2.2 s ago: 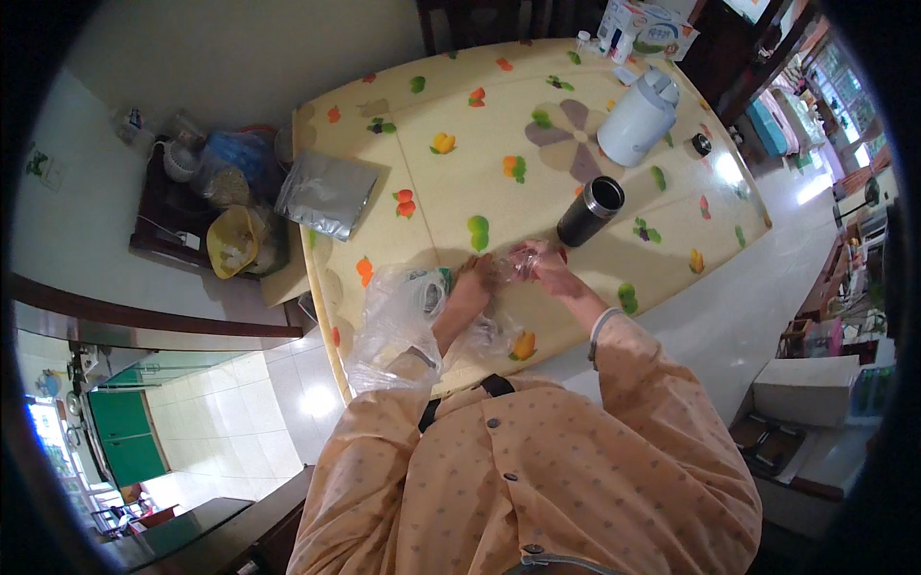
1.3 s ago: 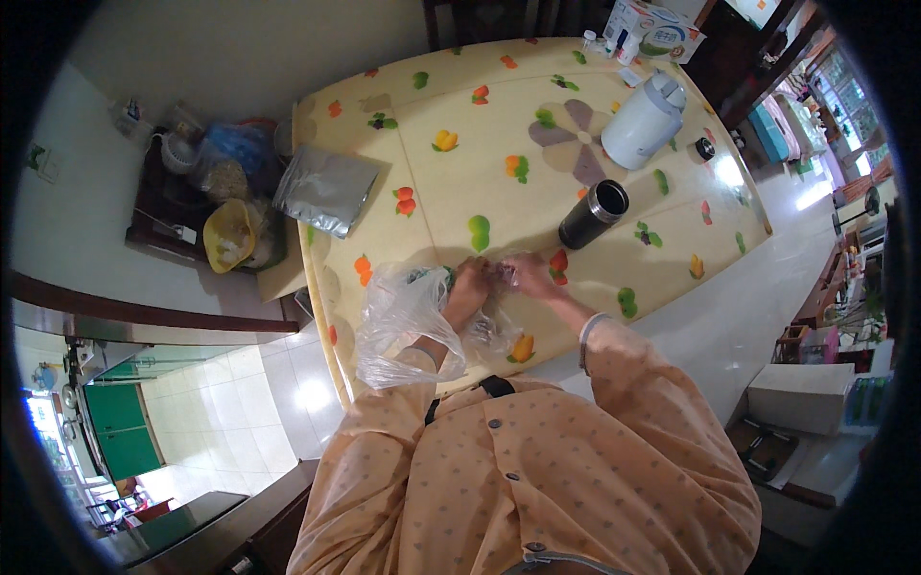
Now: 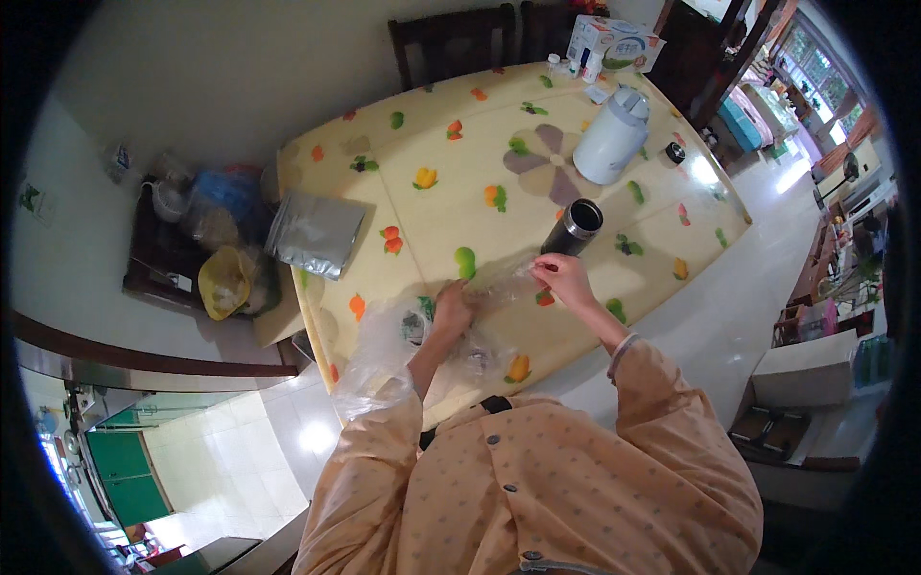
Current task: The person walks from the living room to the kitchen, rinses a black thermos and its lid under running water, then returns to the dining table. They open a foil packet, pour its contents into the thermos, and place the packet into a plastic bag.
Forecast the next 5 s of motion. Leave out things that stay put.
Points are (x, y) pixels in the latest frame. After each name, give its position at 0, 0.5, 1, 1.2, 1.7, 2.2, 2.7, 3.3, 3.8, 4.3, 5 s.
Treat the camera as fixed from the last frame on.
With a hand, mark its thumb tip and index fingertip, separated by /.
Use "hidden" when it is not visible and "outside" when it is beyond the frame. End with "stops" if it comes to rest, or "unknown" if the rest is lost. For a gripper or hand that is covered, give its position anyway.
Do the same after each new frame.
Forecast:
small clear plastic bag: (502, 285) (505, 293) (505, 293) (505, 293) (505, 293) (541, 285) (506, 289) (475, 295) (425, 311) (314, 288) (229, 297)
small white piece: (532, 266) (556, 245) (583, 231) (594, 221) (591, 213) hidden hidden hidden hidden hidden hidden
left hand: (475, 300)/(467, 280) (281, 560)/outside (261, 528)/outside (282, 480)/(316, 559) (543, 255)/(533, 249) (525, 281)/(521, 270) (485, 271)/(484, 265) (448, 284)/(441, 276) (428, 281)/(425, 276) (349, 233)/(341, 230) (251, 274)/(250, 277)
right hand: (534, 269)/(532, 266) (560, 248)/(559, 240) (586, 235)/(584, 227) (597, 228)/(594, 220) (595, 218)/(595, 209) (583, 214)/(584, 203) (531, 274)/(525, 264) (516, 252)/(517, 250) (466, 270)/(460, 252) (423, 221)/(422, 214) (301, 248)/(302, 245)

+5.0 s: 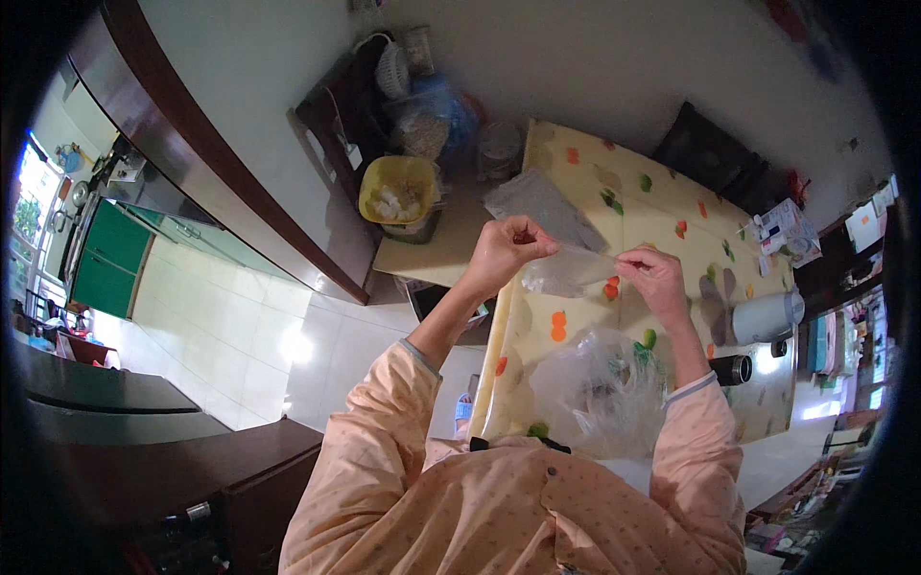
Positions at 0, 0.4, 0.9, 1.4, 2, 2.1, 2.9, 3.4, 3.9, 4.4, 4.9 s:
small clear plastic bag: (570, 270) (549, 280) (567, 285) (541, 269) (413, 175) (400, 173) (416, 195) stops
silver foil packet: (544, 211) (544, 211) (544, 211) (544, 211) (544, 211) (544, 211) (547, 225) (540, 227) (426, 142) (375, 149) (381, 143)
left hand: (554, 247)/(546, 247) (541, 260)/(532, 260) (573, 280)/(570, 267) (540, 292)/(545, 285) (403, 179)/(405, 180) (393, 178)/(397, 178) (510, 238)/(523, 212) (504, 243)/(523, 230) (401, 170)/(425, 153) (363, 180)/(373, 163) (391, 194)/(410, 171)
right hand: (621, 268)/(623, 266) (595, 280)/(600, 276) (581, 285)/(586, 278) (563, 273)/(562, 257) (617, 279)/(615, 273) (626, 285)/(624, 282) (601, 284)/(601, 277) (575, 271)/(576, 273) (577, 258)/(572, 261) (578, 253)/(573, 257) (627, 278)/(618, 274)

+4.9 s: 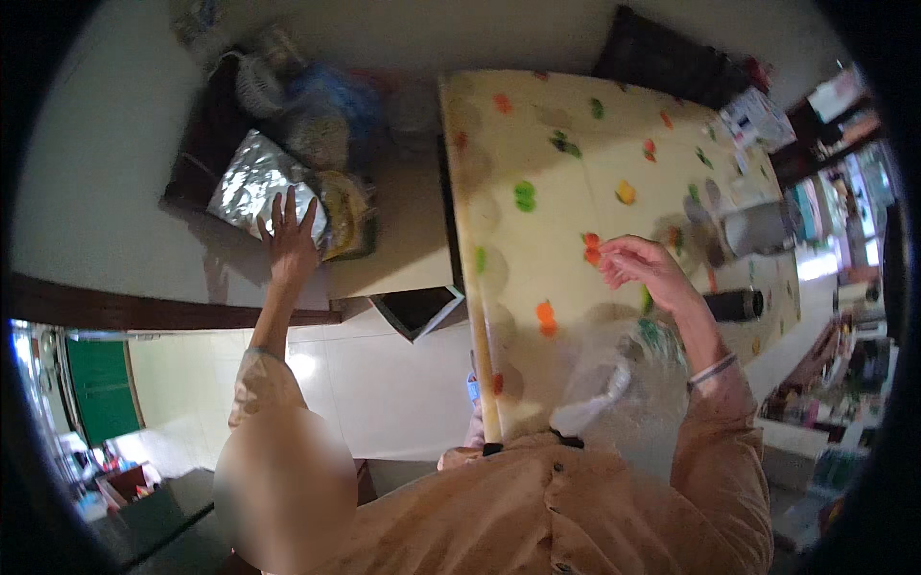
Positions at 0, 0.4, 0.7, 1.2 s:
silver foil packet: (266, 191) (282, 205) stops
large translucent plastic bag with green print: (619, 385) (619, 385) (597, 376) (606, 372)
left hand: (306, 237)/(316, 202) (604, 368)/(611, 322) (628, 423)/(635, 401) (572, 357)/(577, 327)
right hand: (615, 260)/(601, 255) (630, 326)/(622, 310) (616, 376)/(612, 359) (645, 408)/(646, 402)

